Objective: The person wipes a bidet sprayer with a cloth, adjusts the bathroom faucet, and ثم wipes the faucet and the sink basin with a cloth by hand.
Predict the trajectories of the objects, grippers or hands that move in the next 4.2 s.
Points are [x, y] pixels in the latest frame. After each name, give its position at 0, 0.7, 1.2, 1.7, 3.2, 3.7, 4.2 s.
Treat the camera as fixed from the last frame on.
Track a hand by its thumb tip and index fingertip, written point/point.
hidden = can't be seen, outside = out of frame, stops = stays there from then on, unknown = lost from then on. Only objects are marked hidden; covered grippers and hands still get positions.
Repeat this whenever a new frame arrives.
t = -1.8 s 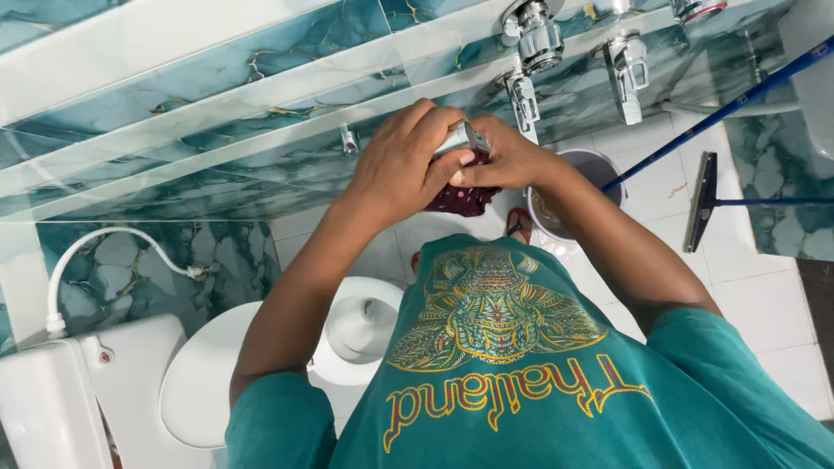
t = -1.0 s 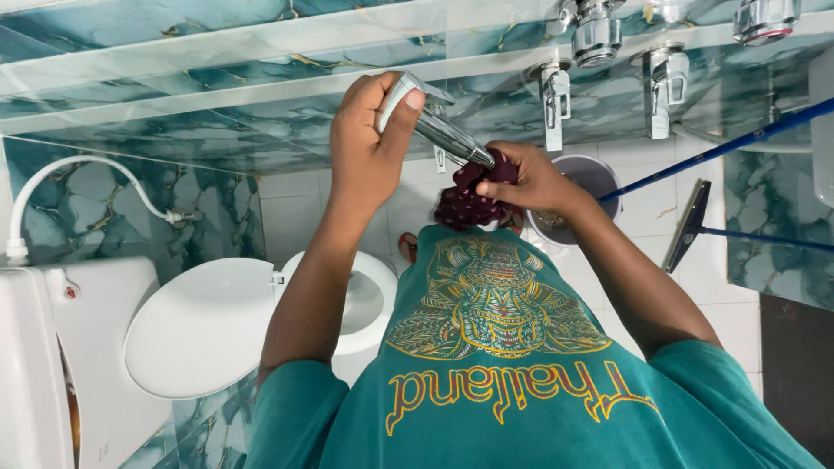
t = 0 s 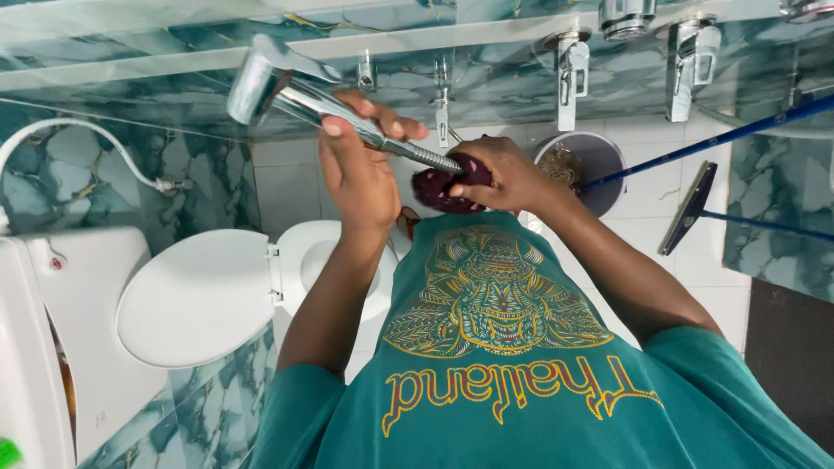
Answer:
chrome bidet sprayer with hose: [313, 102] [337, 184] [348, 207] [440, 199] [409, 257] [420, 232] [439, 221]
maroon dotted cloth: [450, 185] [429, 218] [494, 169] [460, 213] [453, 239] [447, 240] [458, 208]
left hand: [326, 128]/[367, 111] [351, 187]/[370, 175] [356, 228]/[374, 214] [468, 232]/[446, 229] [430, 282]/[432, 293] [436, 272]/[436, 281] [444, 257]/[446, 266]
right hand: [452, 196]/[451, 160] [422, 229]/[420, 209] [489, 202]/[480, 193] [473, 232]/[452, 225] [462, 250]/[449, 242] [455, 251]/[433, 243] [470, 224]/[455, 217]

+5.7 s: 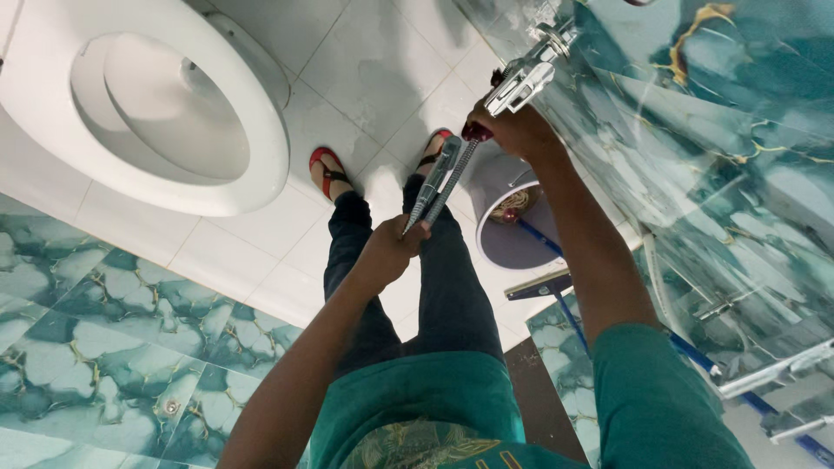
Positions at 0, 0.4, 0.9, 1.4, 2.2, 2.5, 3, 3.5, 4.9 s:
chrome bidet sprayer with hose: [439, 172] [390, 169] [401, 292] outside outside [817, 375] [828, 374] stops
maroon dotted cloth: [481, 122] [457, 117] [424, 309] outside outside outside outside outside outside
left hand: [427, 222]/[420, 243] [400, 213]/[397, 230] [376, 345]/[374, 323] outside outside/[764, 450] [736, 398]/[751, 364] [683, 386]/[696, 348] outside outside
right hand: [489, 129]/[473, 123] [460, 140]/[450, 123] [421, 349]/[399, 331] outside outside outside/[674, 459] outside outside/[814, 467] [743, 16]/[730, 24]

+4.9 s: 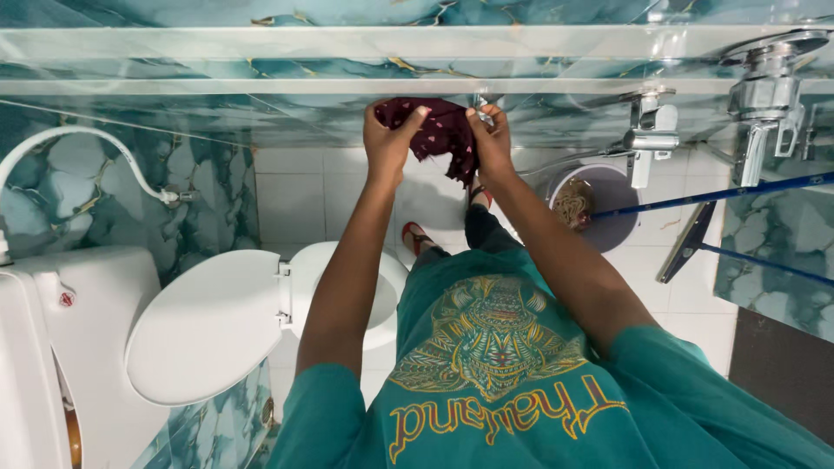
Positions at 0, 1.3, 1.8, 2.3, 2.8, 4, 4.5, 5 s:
maroon dotted cloth: [435, 129] [432, 178] [438, 138] [436, 138] [437, 165] [411, 131] [439, 138] [438, 119]
left hand: [420, 113]/[397, 104] [410, 166]/[406, 167] [432, 116]/[431, 119] [426, 108]/[423, 125] [403, 142]/[416, 148] [396, 144]/[400, 123] [423, 111]/[428, 121] [440, 119]/[416, 101]
right hand: [472, 108]/[480, 105] [459, 195]/[459, 181] [450, 138]/[445, 115] [445, 137]/[441, 108] [462, 150]/[457, 140] [438, 150]/[415, 134] [455, 137]/[449, 118] [443, 133]/[444, 98]

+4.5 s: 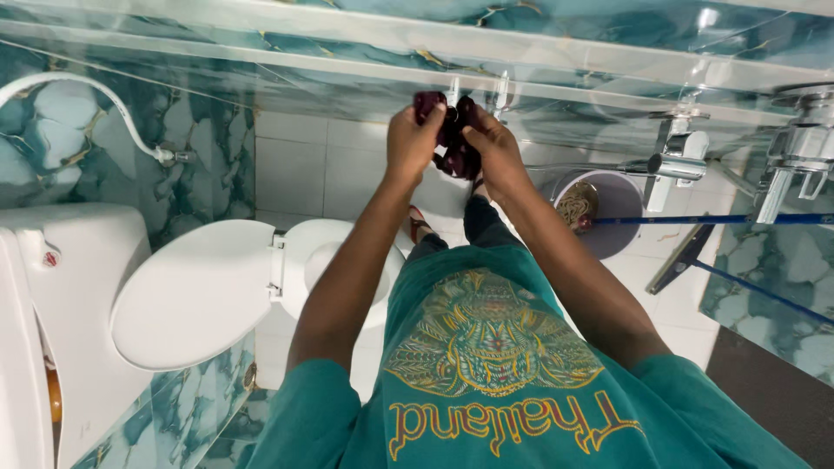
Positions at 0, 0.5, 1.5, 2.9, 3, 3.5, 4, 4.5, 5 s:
maroon dotted cloth: [451, 134] [453, 113] [429, 168] [444, 117] [438, 121] [452, 136] [459, 134] [437, 139] [458, 233]
left hand: [437, 104]/[441, 115] [455, 114]/[431, 92] [401, 140]/[408, 143] [418, 111]/[402, 101] [407, 129]/[398, 121] [438, 101]/[438, 111] [451, 105]/[444, 108] [449, 114]/[441, 86] [440, 227]/[434, 216]
right hand: [468, 135]/[463, 113] [457, 129]/[461, 92] [450, 174]/[452, 149] [479, 127]/[478, 109] [477, 140]/[474, 125] [465, 122]/[453, 102] [466, 127]/[460, 98] [452, 137]/[444, 133] [485, 247]/[492, 227]

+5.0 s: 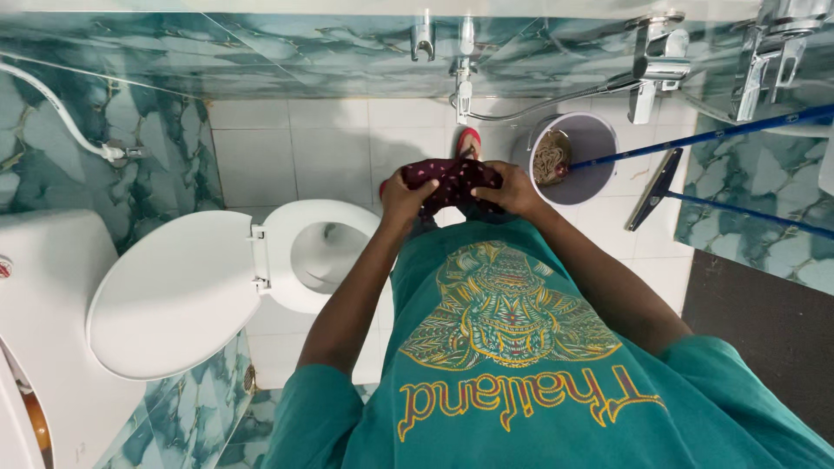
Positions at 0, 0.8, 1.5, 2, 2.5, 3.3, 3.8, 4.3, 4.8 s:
maroon dotted cloth: [450, 184] [470, 101] [470, 103] [469, 94] [467, 146] [462, 118] [472, 133] [465, 125] [460, 158]
left hand: [431, 178]/[423, 169] [471, 89]/[458, 95] [466, 98]/[451, 103] [465, 87]/[449, 91] [461, 137]/[447, 140] [450, 97]/[450, 102] [457, 117]/[455, 122] [453, 107]/[443, 112] [450, 149]/[435, 151]
right hand: [478, 194]/[482, 173] [479, 95]/[482, 93] [476, 94]/[477, 94] [475, 88]/[478, 91] [471, 138]/[475, 138] [476, 96]/[472, 100] [483, 121]/[477, 123] [474, 106]/[471, 105] [469, 147]/[469, 149]

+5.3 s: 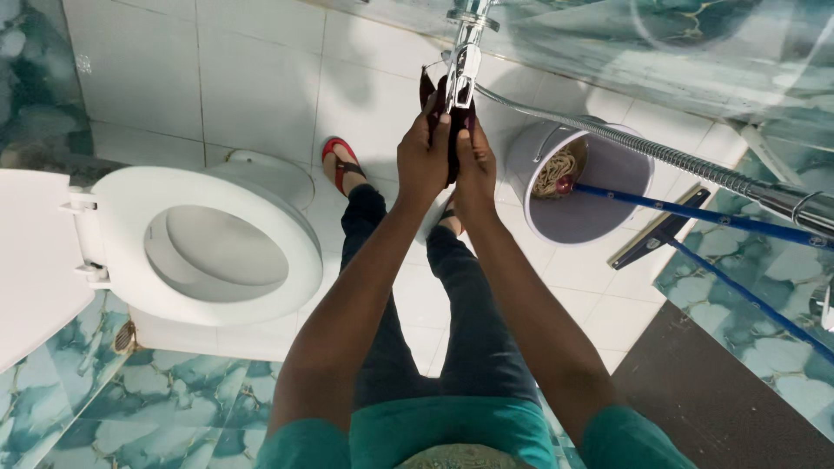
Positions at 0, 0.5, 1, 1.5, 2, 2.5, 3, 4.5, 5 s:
maroon dotted cloth: [448, 117] [444, 135] [431, 197] [469, 50] [473, 51] [460, 40] [480, 60] [444, 156] [592, 338]
left hand: [447, 105]/[438, 88] [434, 92]/[440, 89] [397, 158]/[397, 171] [428, 52]/[456, 23] [424, 49]/[442, 30] [399, 45]/[412, 44] [426, 55]/[445, 44] [424, 147]/[421, 142] [604, 311]/[588, 255]
right hand: [463, 127]/[463, 102] [465, 124]/[463, 102] [473, 182]/[456, 176] [504, 72]/[498, 51] [512, 74]/[502, 53] [497, 65]/[496, 51] [498, 78]/[499, 70] [463, 163]/[452, 155] [615, 352]/[637, 329]

